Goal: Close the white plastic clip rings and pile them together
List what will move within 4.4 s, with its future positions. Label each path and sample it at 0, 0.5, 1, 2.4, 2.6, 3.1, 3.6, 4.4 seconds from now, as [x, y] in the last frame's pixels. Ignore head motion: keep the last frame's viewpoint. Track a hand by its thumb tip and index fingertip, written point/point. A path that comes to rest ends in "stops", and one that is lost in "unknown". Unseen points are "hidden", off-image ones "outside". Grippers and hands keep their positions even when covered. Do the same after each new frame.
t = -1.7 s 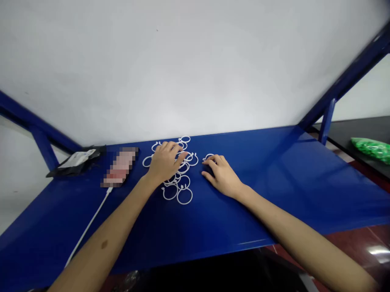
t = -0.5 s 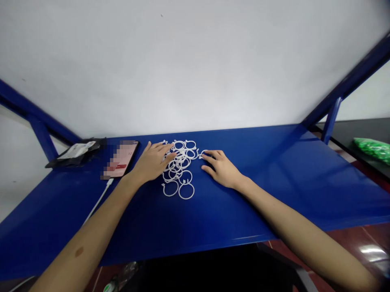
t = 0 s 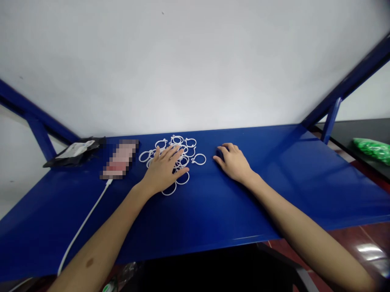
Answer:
white plastic clip ring: hidden hidden hidden [201, 179] [200, 179] [200, 185] [220, 161] [237, 156]
left hand: [186, 167]/[185, 150] [170, 156]/[170, 157] [172, 159]/[173, 159] [198, 184]/[199, 172] [196, 180]/[198, 173] [194, 176]/[193, 175] [189, 173]/[188, 171] [192, 175]/[192, 170]
right hand: [215, 156]/[218, 148] [220, 157]/[223, 148] [219, 158]/[221, 150] [200, 174]/[201, 177] [202, 173]/[201, 173] [201, 182]/[199, 184] [221, 156]/[218, 156] [206, 169]/[205, 171]

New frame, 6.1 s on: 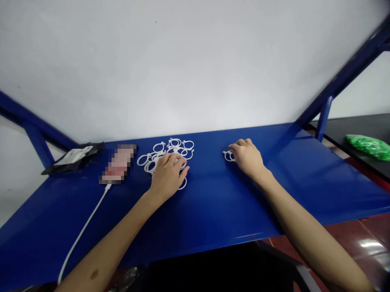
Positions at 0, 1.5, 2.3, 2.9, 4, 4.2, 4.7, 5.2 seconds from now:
white plastic clip ring: hidden [191, 158] [199, 167] [196, 180] [227, 155] stops
white plastic clip ring: hidden hidden [186, 158] [186, 158] [198, 165] [199, 167] [197, 169] [198, 176]
left hand: [188, 166]/[188, 163] [184, 160]/[191, 162] [188, 161]/[189, 160] [194, 167]/[191, 172] [188, 165]/[197, 169] [190, 167]/[198, 171] [195, 166]/[195, 165] [196, 167]/[192, 168]
right hand: [232, 149]/[230, 148] [200, 163]/[199, 160] [200, 162]/[199, 162] [197, 177]/[194, 179] [201, 163]/[196, 155] [202, 162]/[198, 159] [201, 166]/[196, 160] [198, 170]/[199, 172]

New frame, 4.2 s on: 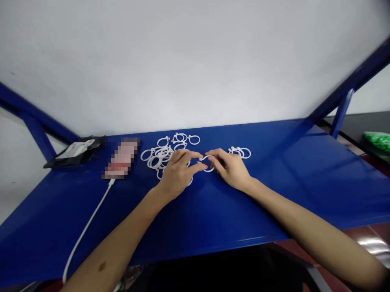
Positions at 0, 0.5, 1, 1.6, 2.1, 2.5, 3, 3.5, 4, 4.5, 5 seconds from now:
white plastic clip ring: [207, 163] [206, 166] [208, 173] [235, 150] [244, 152] stops
white plastic clip ring: [194, 140] [194, 140] [194, 140] [194, 140] [192, 140] [198, 153] [205, 170] [206, 184] [209, 170] [234, 144] [229, 144]
left hand: [197, 163]/[206, 168] [203, 163]/[203, 161] [204, 164]/[199, 164] [191, 155]/[191, 157] [188, 152]/[188, 156] [195, 156]/[194, 145] [202, 162]/[200, 162] [207, 169]/[204, 173] [201, 161]/[199, 164] [175, 157]/[184, 158] [179, 155]/[186, 157]
right hand: [209, 158]/[205, 154] [209, 163]/[204, 156] [207, 167]/[207, 169] [232, 145]/[229, 146] [196, 147]/[195, 143] [208, 149]/[205, 145] [210, 162]/[204, 163] [208, 178]/[207, 181] [210, 166]/[208, 166] [232, 143]/[226, 138] [194, 185]/[194, 184]

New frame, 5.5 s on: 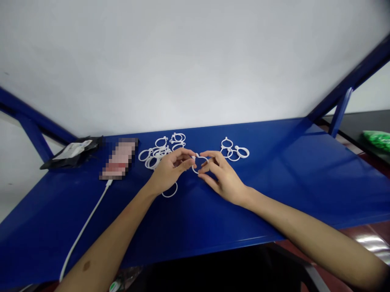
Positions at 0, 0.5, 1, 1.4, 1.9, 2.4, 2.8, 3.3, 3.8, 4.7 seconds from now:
white plastic clip ring: [200, 165] [201, 174] [201, 181] [228, 146] hidden hidden hidden [230, 149] [230, 149] hidden
white plastic clip ring: hidden hidden hidden hidden hidden hidden [169, 152] [198, 162] [204, 173] [228, 146]
left hand: [195, 160]/[195, 157] [200, 166]/[198, 164] [200, 171]/[197, 165] [179, 156]/[179, 158] [181, 164]/[183, 159] [171, 158]/[174, 156] [168, 149]/[173, 150] [190, 161]/[190, 162] [201, 163]/[195, 168] [182, 161]/[181, 161]
right hand: [202, 174]/[200, 173] [204, 169]/[201, 167] [204, 178]/[202, 180] [227, 142]/[226, 143] [220, 149]/[219, 144] [215, 155]/[212, 151] [212, 158]/[209, 154] [201, 165]/[201, 170] [205, 168]/[202, 168] [232, 143]/[225, 139]

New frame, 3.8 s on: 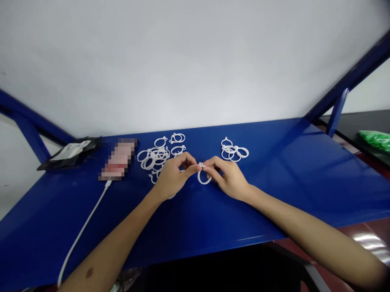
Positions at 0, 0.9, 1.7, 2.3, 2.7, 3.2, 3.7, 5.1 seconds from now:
white plastic clip ring: [204, 174] [228, 146] [228, 146] [228, 146] [228, 146] [228, 146] hidden hidden
white plastic clip ring: hidden hidden [179, 160] [190, 154] [206, 167] [205, 180] [220, 155] [227, 152]
white plastic clip ring: hidden hidden hidden hidden hidden hidden [182, 168] [202, 172]
left hand: [201, 164]/[195, 169] [182, 161]/[180, 162] [183, 161]/[180, 164] [189, 154]/[187, 159] [209, 176]/[209, 176] [200, 166]/[199, 169] [182, 158]/[181, 159] [199, 165]/[200, 162]
right hand: [205, 168]/[202, 168] [231, 143]/[225, 139] [215, 155]/[212, 149] [208, 162]/[203, 159] [207, 161]/[208, 160] [206, 174]/[208, 177] [220, 149]/[217, 149] [205, 167]/[204, 167]

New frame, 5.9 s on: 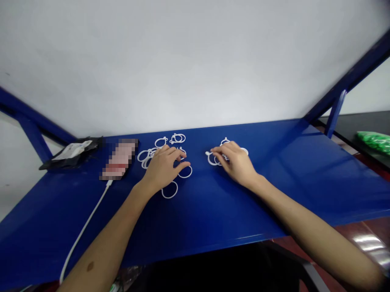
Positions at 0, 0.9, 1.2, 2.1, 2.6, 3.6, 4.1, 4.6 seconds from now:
white plastic clip ring: [185, 170] [200, 169] [202, 176] [228, 147] [219, 148] stops
white plastic clip ring: [180, 153] [180, 153] [180, 153] [180, 153] [194, 156] [201, 167] [204, 171] [203, 180]
left hand: [189, 162]/[186, 159] [197, 164]/[195, 164] [199, 168]/[198, 162] [184, 160]/[181, 156] [193, 163]/[193, 165] [200, 160]/[196, 165] [202, 165]/[196, 167] [203, 168]/[198, 168]
right hand: [216, 153]/[211, 153] [205, 168]/[201, 162] [205, 170]/[202, 171] [227, 141]/[223, 141] [221, 147]/[218, 144] [204, 173]/[201, 162] [207, 166]/[204, 164] [205, 176]/[204, 178]

